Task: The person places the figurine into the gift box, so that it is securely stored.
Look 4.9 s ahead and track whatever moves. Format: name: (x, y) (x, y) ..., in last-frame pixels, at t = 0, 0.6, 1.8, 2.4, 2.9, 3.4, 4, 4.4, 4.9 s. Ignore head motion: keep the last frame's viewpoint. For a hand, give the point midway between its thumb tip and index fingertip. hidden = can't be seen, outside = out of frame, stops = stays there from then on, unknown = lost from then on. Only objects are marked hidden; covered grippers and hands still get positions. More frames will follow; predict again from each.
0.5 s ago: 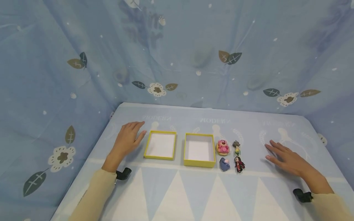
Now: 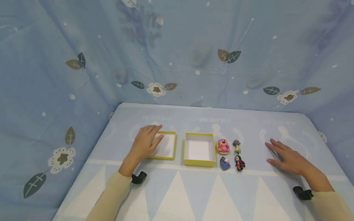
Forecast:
left hand: (161, 132) (173, 136) (189, 146) stops
right hand: (265, 152) (256, 153) (231, 142) (225, 148) (223, 147) stops

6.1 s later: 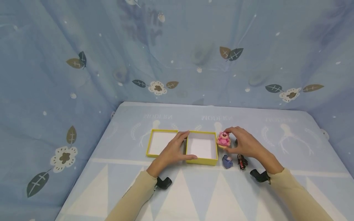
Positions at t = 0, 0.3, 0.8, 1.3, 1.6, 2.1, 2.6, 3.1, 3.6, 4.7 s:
pink bear figurine: (223, 140) (224, 140) (224, 140) (224, 139) (223, 137) (215, 139) (206, 139) (201, 142) (197, 143) (194, 144)
right hand: (223, 141) (223, 142) (223, 142) (224, 141) (223, 139) (214, 140) (206, 141) (200, 143) (196, 144) (193, 145)

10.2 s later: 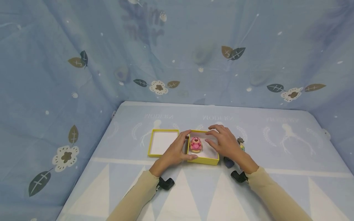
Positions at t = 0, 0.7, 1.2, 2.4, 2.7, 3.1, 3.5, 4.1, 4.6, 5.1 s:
blue figurine: (228, 162) (228, 162) (228, 162) (229, 160) (229, 161) (229, 156) (228, 153) (226, 148) (224, 145) (223, 142)
right hand: (205, 138) (216, 142) (225, 150) (226, 162) (225, 162) (225, 157) (224, 154) (222, 149) (222, 146) (220, 143)

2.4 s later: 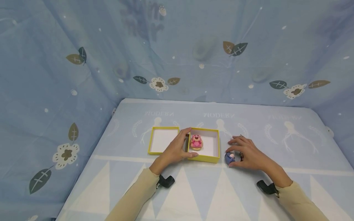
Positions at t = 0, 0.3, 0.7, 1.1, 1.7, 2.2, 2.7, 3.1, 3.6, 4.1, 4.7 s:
blue figurine: (230, 158) (230, 159) (230, 154) (228, 151) (226, 146) (225, 143) (224, 140) (220, 139) (214, 140) (210, 142) (206, 143)
right hand: (226, 160) (226, 160) (226, 155) (225, 152) (223, 147) (222, 144) (221, 141) (217, 140) (212, 141) (207, 143) (202, 145)

